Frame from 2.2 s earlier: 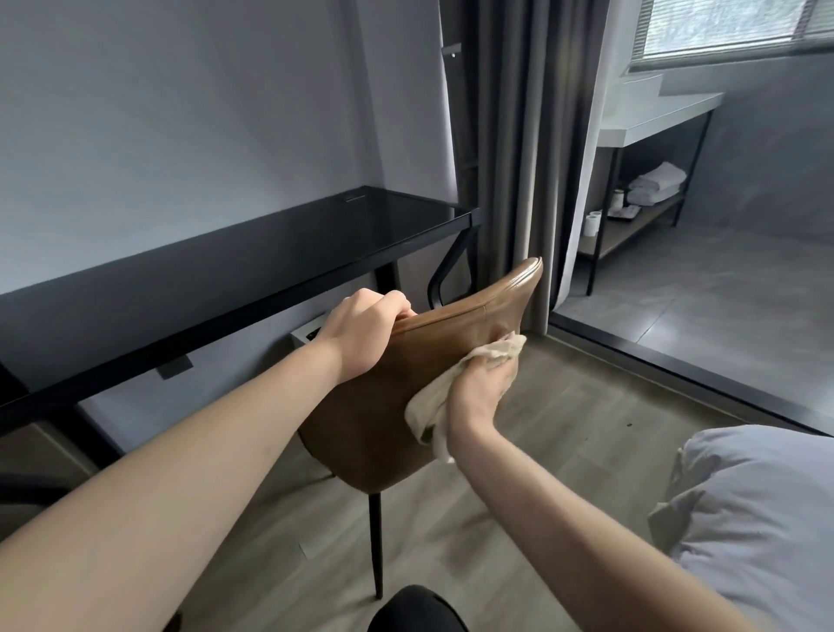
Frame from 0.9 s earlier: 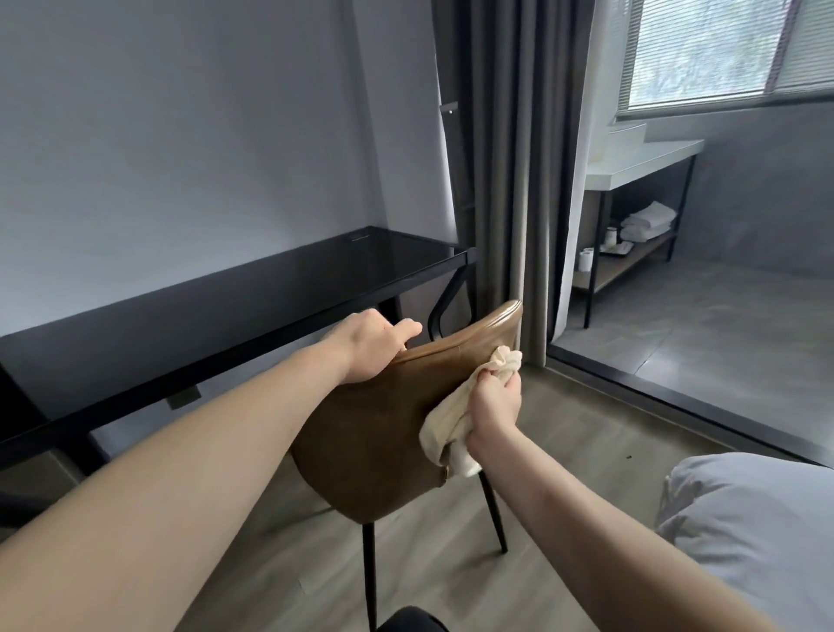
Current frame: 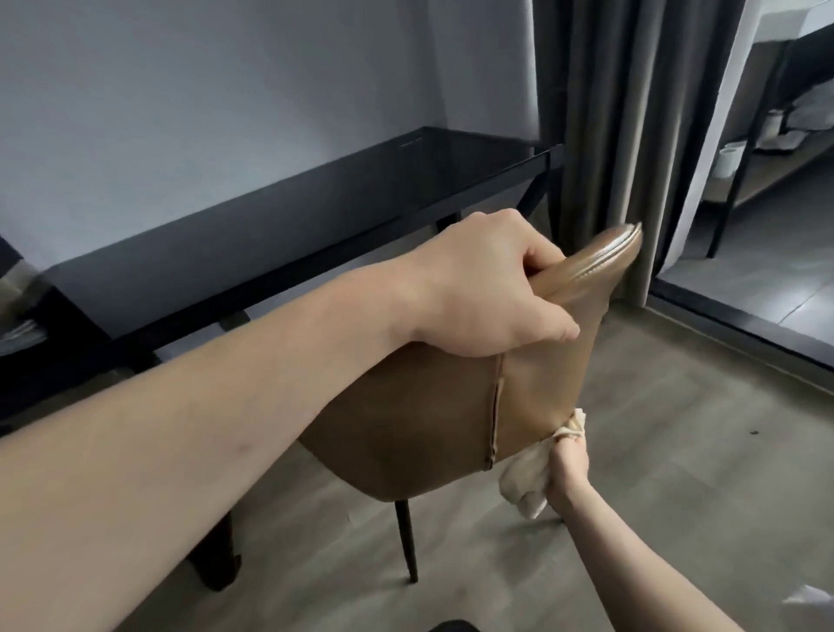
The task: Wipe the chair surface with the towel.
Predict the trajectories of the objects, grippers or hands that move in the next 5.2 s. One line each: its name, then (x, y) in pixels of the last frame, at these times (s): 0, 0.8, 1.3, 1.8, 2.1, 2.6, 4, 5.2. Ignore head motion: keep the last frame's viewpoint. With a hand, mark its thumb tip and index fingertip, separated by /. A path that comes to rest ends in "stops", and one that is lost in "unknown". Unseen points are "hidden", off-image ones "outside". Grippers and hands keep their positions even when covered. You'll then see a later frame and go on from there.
cream towel with red lettering: (532, 472) (517, 477) (529, 484) (528, 495) (539, 452) (581, 384) (539, 339) (410, 494)
left hand: (573, 316)/(556, 328) (535, 312)/(521, 317) (547, 310)/(535, 321) (554, 311)/(541, 312) (555, 312)/(544, 323) (573, 308)/(540, 323) (336, 293)/(330, 370) (296, 315)/(288, 366)
right hand: (557, 425)/(548, 408) (537, 443)/(537, 424) (548, 445)/(548, 429) (550, 454)/(548, 444) (558, 414)/(558, 403) (605, 304)/(593, 291) (498, 302)/(550, 217) (505, 413)/(525, 403)

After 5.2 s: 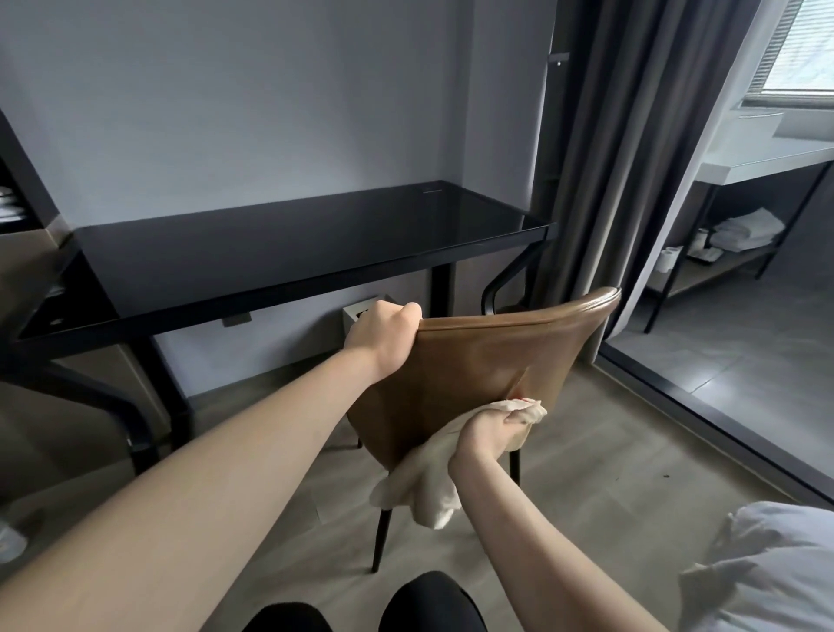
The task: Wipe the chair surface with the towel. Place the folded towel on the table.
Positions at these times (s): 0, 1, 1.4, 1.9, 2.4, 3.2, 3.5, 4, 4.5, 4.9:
cream towel with red lettering: (437, 463) (410, 453) (268, 188) outside outside (125, 170) (133, 164) (47, 33) outside outside
left hand: (407, 307)/(404, 339) (397, 301)/(404, 328) (148, 332)/(191, 299) outside outside (41, 186)/(23, 194) (64, 146)/(62, 154) (46, 116)/(84, 133) outside outside
right hand: (521, 406)/(530, 405) (462, 368)/(423, 402) (257, 160)/(265, 202) outside/(4, 14) outside (202, 179)/(184, 187) (211, 193)/(205, 194) (65, 28)/(42, 14) outside outside

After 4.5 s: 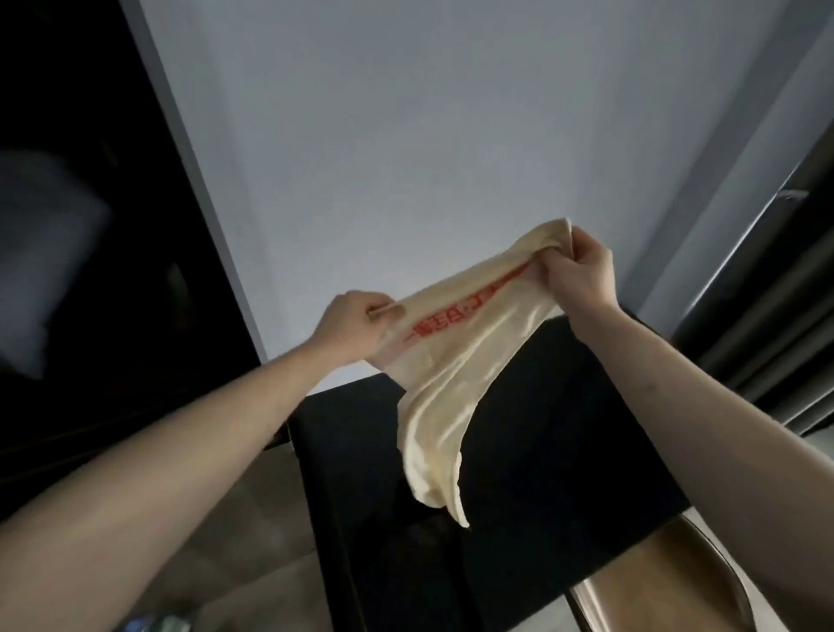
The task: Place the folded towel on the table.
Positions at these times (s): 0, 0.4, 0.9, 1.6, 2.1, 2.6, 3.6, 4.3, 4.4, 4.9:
cream towel with red lettering: (456, 352) (464, 249) (478, 447) (458, 478) (445, 465) (452, 470) (426, 511) (418, 517) (420, 519) (310, 541)
left hand: (403, 309)/(397, 332) (420, 101)/(368, 126) (433, 459)/(377, 464) (401, 426)/(400, 432) (387, 414)/(382, 408) (389, 437)/(393, 432) (378, 547)/(378, 523) (407, 500)/(362, 510) (408, 499)/(381, 512) (279, 543)/(279, 538)
right hand: (553, 257)/(537, 253) (611, 155)/(594, 140) (595, 436)/(576, 438) (524, 423)/(516, 424) (490, 406)/(485, 395) (497, 417)/(493, 417) (463, 483)/(467, 483) (443, 514)/(462, 482) (439, 512)/(458, 484) (332, 533)/(342, 496)

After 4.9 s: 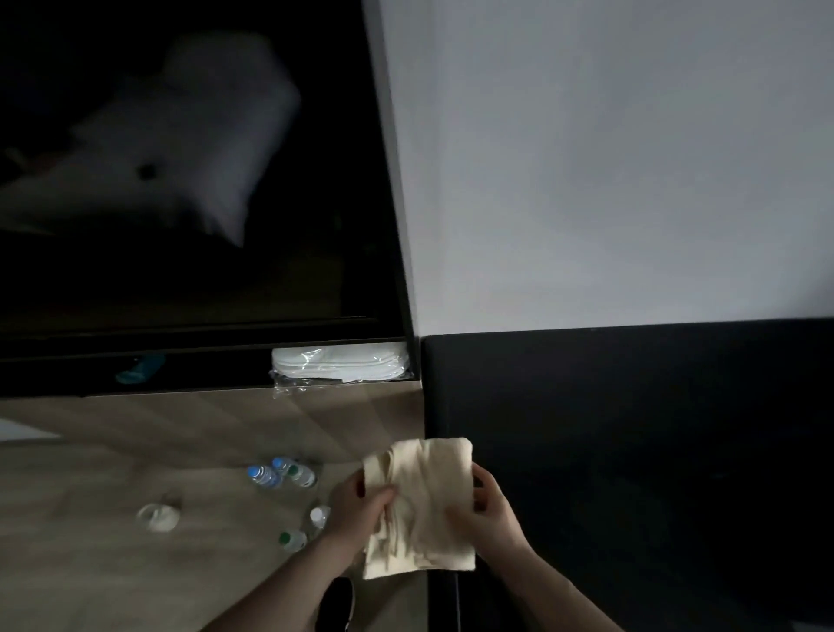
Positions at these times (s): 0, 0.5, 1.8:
cream towel with red lettering: (421, 506) (231, 445) (237, 379)
left hand: (392, 495)/(393, 489) (211, 445)/(204, 412) (226, 387)/(237, 354)
right hand: (445, 510)/(462, 469) (244, 474)/(278, 433) (244, 434)/(246, 403)

